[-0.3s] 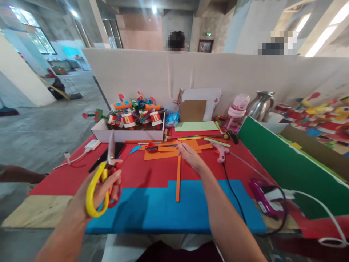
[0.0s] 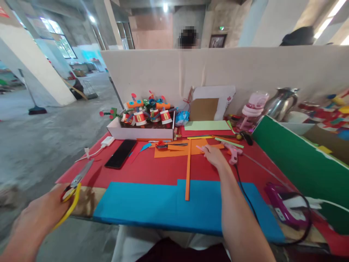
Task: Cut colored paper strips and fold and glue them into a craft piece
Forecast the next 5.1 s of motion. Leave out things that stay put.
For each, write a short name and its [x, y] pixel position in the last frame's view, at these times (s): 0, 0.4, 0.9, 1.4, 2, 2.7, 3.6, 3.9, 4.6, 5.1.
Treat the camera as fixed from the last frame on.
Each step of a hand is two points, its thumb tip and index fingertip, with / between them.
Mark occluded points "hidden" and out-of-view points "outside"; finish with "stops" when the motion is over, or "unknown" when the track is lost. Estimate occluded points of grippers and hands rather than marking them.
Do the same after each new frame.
orange paper strip: [188, 170] [188, 170] [188, 170] [195, 154] [180, 155] [184, 166] [185, 161] [188, 162] stops
pink paper strip: [202, 149] [207, 150] [212, 159] stops
right hand: [201, 146]/[200, 152] [206, 150]/[206, 153] [184, 157]/[189, 160] [186, 145]/[188, 148] [179, 151]/[180, 155] [181, 150]/[182, 153] [181, 152]/[177, 153] [183, 150]/[177, 151] [180, 150]/[178, 154] [180, 150]/[180, 155]

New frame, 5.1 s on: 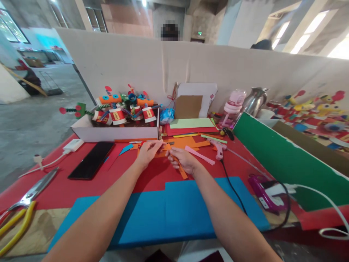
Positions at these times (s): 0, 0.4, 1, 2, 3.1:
orange paper strip: [179, 166] [177, 162] [165, 140] [164, 144] [161, 145]
left hand: [164, 140]/[165, 146] [168, 147]/[165, 152] [151, 135]/[149, 139] [154, 136]/[152, 140] [151, 134]/[151, 135]
right hand: [167, 150]/[168, 154] [165, 152]/[166, 159] [176, 143]/[178, 139] [176, 139]/[175, 144] [171, 144]/[171, 148]

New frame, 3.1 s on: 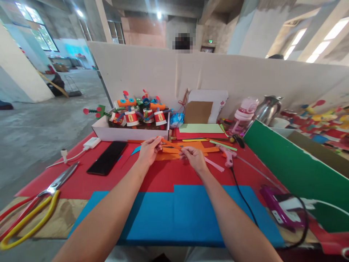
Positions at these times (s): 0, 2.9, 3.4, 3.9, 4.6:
scissors with red and yellow handles: [47, 194] hidden [160, 199] [165, 192] [162, 191]
orange paper strip: [172, 148] [189, 159] [187, 157] [180, 150] [178, 149]
right hand: [181, 148]/[180, 152] [189, 143]/[181, 148] [185, 145]/[177, 146] [179, 149]/[173, 148] [178, 150]/[174, 152]

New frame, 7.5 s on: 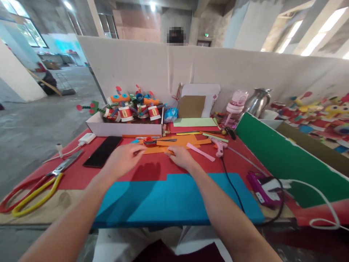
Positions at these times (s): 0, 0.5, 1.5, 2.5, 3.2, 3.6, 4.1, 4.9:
orange paper strip: [156, 151] [166, 147] [180, 149] [170, 151] stops
pink paper strip: [201, 152] [193, 146] [163, 146] [156, 146] [157, 157] [156, 157] [155, 158] [146, 145]
pink paper strip: hidden hidden [172, 150] [165, 143] [165, 141] [165, 142] [165, 142] [164, 145]
left hand: [143, 149]/[145, 149] [161, 142]/[164, 141] [169, 141]/[168, 146] [162, 140]/[159, 144] [171, 151]/[165, 157] [169, 152]/[164, 158] [169, 153]/[165, 158] [157, 137]/[154, 142]
right hand: [166, 152]/[167, 155] [195, 149]/[197, 146] [167, 145]/[173, 146] [172, 138]/[171, 144] [168, 143]/[171, 148] [168, 143]/[171, 148] [169, 144]/[171, 149] [176, 143]/[178, 146]

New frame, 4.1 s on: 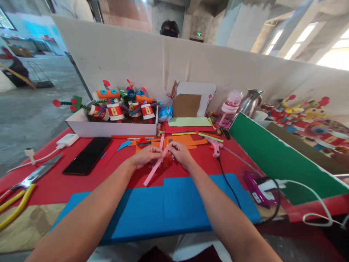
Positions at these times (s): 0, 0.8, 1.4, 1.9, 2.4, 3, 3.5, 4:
pink paper strip: [155, 166] [147, 151] [150, 152] [153, 153] [154, 152] [154, 151] [152, 153] [151, 152]
left hand: [167, 156]/[162, 161] [153, 139]/[149, 144] [155, 140]/[151, 145] [158, 142]/[154, 145] [159, 140]/[155, 145] [158, 140]/[154, 145] [157, 140]/[152, 146] [155, 140]/[151, 144]
right hand: [166, 145]/[168, 150] [172, 144]/[175, 147] [173, 143]/[173, 150] [200, 127]/[198, 130] [213, 138]/[212, 137] [212, 131]/[212, 131] [199, 142]/[192, 140] [186, 143]/[184, 145]

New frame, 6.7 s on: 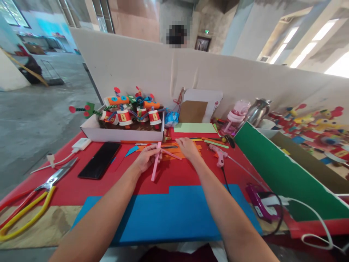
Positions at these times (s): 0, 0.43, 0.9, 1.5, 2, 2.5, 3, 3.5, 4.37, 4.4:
orange paper strip: [180, 151] [185, 146] [191, 144] [181, 159] [177, 155] [184, 153] [188, 176] stops
pink paper strip: [156, 162] [157, 162] [157, 164] [159, 167] stops
pink hot glue gun: [219, 154] [219, 154] [219, 154] [219, 154] [219, 154] [219, 154] [219, 154] [222, 145] [188, 153] [188, 153]
left hand: [162, 149]/[160, 151] [164, 151]/[162, 152] [164, 151]/[162, 152] [170, 155]/[168, 156] [172, 154]/[171, 157] [174, 155]/[171, 158] [171, 154]/[169, 156] stops
right hand: [177, 140]/[177, 144] [185, 146]/[185, 146] [180, 145]/[184, 146] [179, 149]/[180, 157] [179, 154]/[178, 156] [181, 151]/[182, 156] [218, 160]/[221, 158] [216, 153]/[220, 151] [187, 159]/[188, 154] [187, 159]/[188, 154]

